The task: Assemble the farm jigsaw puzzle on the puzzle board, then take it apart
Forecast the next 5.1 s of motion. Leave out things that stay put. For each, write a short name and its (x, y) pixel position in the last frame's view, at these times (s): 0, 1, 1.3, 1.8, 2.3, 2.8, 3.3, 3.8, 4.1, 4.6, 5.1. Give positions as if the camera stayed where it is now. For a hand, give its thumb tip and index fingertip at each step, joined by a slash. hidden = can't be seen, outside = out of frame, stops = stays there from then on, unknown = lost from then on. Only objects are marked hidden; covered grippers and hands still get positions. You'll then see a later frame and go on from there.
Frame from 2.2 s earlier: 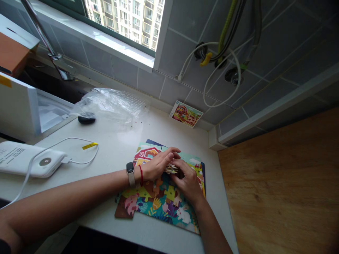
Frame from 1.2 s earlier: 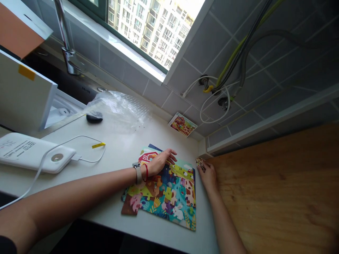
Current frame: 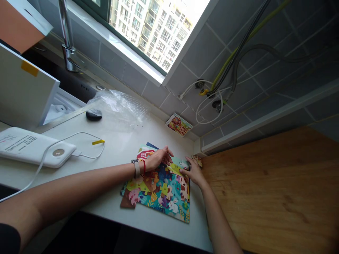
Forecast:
bunch of green jigsaw pieces: (185, 165) (179, 162) (183, 161) (178, 172) (190, 165) (188, 160) (184, 156) (182, 156) (186, 157) (178, 161) (176, 166)
left hand: (169, 146)/(173, 157) (174, 153)/(173, 160) (173, 152)/(172, 160) (173, 152)/(172, 160) (173, 152)/(172, 161) (176, 172)/(178, 157) (175, 160)/(172, 163) (174, 164)/(169, 166) (174, 164)/(169, 166) (177, 166)/(176, 167) (173, 171)/(179, 164)
right hand: (181, 170)/(184, 157) (176, 166)/(177, 158) (181, 162)/(181, 161) (176, 177)/(178, 169) (190, 165)/(192, 164) (188, 160)/(188, 159) (185, 155)/(186, 154) (182, 155)/(184, 154) (187, 157)/(188, 157) (178, 161)/(178, 157) (175, 168)/(177, 162)

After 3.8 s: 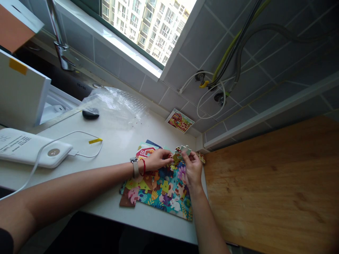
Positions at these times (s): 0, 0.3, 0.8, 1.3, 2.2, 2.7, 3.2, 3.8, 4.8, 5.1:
bunch of green jigsaw pieces: (182, 152) (187, 154) (178, 158) (176, 164) (202, 155) stops
stack of pale green jigsaw pieces: hidden hidden hidden hidden (172, 155) (172, 155) (171, 155) (171, 155) (172, 164) (170, 165)
left hand: (175, 161)/(170, 163) (174, 161)/(170, 163) (177, 163)/(177, 165) (174, 169)/(180, 161) (174, 166)/(175, 167) (175, 164)/(175, 168) (173, 157)/(173, 162) (163, 141)/(168, 146) (166, 144)/(169, 148) (166, 145)/(170, 148)
right hand: (183, 151)/(185, 151) (188, 154)/(189, 154) (179, 158)/(179, 154) (176, 166)/(178, 159) (202, 152)/(204, 152) (201, 154)/(202, 156) (197, 158)/(201, 163) (171, 165)/(173, 149) (170, 171)/(174, 167) (170, 172)/(173, 165)

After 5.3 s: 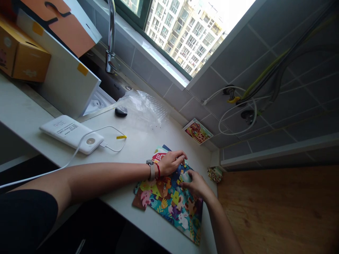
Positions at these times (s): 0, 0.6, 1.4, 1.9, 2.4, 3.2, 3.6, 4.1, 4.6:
stack of pale green jigsaw pieces: (187, 177) (183, 180) (187, 159) (190, 162) (202, 177) (202, 179) (201, 179) (201, 178) (210, 180)
red barn jigsaw pieces: (159, 155) (159, 155) (159, 155) (159, 155) (159, 155) (159, 152) (162, 152) (166, 151) (175, 150)
left hand: (184, 156)/(186, 160) (184, 156)/(186, 160) (184, 153)/(186, 152) (185, 155)/(188, 154) (189, 192)/(192, 190) (159, 168)/(169, 150) (160, 170)/(168, 152) (172, 161)/(174, 151) (185, 162)/(177, 153)
right hand: (181, 184)/(184, 178) (180, 190)/(185, 180) (183, 166)/(185, 158) (184, 163)/(186, 164) (189, 170)/(189, 169) (186, 169)/(187, 167) (186, 169)/(188, 167) (187, 169)/(188, 168) (194, 170)/(191, 167)

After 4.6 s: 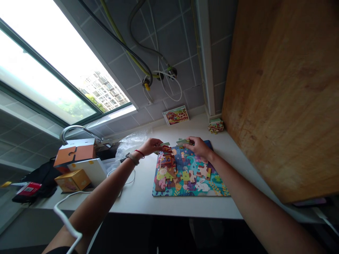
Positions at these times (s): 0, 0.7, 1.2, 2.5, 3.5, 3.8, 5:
stack of pale green jigsaw pieces: (183, 143) (176, 154) (177, 148) (181, 142) (182, 144) (185, 148) (181, 144)
left hand: (166, 149)/(163, 148) (170, 150)/(169, 149) (169, 149)/(170, 149) (178, 137)/(176, 137) (173, 141)/(178, 139) (171, 140)/(176, 139) (179, 147)/(183, 138)
right hand: (181, 146)/(182, 145) (177, 157)/(176, 154) (176, 150)/(178, 149) (179, 143)/(181, 140) (183, 147)/(179, 141) (184, 149)/(181, 143) (179, 140)/(180, 140)

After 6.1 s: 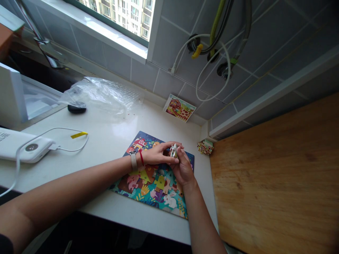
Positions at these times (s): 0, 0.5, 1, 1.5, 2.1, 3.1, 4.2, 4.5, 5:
stack of pale green jigsaw pieces: (174, 152) (172, 153) (172, 152) (171, 150) (172, 153) (173, 154) (207, 162) stops
left hand: (178, 162)/(184, 148) (177, 167)/(184, 149) (178, 166)/(184, 151) (178, 163)/(181, 150) (174, 159)/(179, 150) (179, 164)/(184, 149) (171, 138)/(175, 135) (170, 138)/(175, 136) (166, 133)/(175, 139)
right hand: (178, 147)/(173, 149) (176, 147)/(171, 149) (177, 147)/(171, 149) (177, 147)/(169, 146) (175, 153)/(166, 150) (181, 153)/(169, 151) (205, 159)/(213, 162) (204, 160)/(210, 163) (176, 191)/(182, 181)

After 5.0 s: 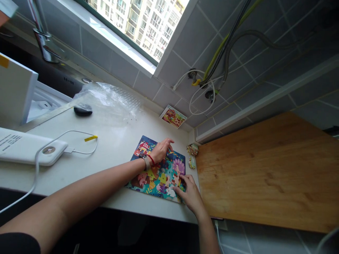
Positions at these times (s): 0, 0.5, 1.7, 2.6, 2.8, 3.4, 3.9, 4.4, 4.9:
bunch of multicolored jigsaw pieces: (181, 183) (183, 184) (170, 177) (170, 169) (163, 153) (146, 139) (147, 136) (147, 136) (165, 140)
left hand: (170, 139)/(174, 144) (175, 158)/(169, 161) (157, 157)/(156, 159) (144, 146)/(156, 147) (142, 139)/(149, 141) (144, 133)/(148, 135) (150, 132)/(151, 134) (149, 130)/(150, 132) (155, 152)/(158, 136)
right hand: (175, 184)/(178, 177) (176, 186)/(179, 174) (165, 180)/(165, 171) (164, 173)/(165, 170) (157, 158)/(158, 153) (138, 149)/(146, 139) (140, 143)/(143, 140) (141, 143)/(141, 140) (159, 140)/(161, 136)

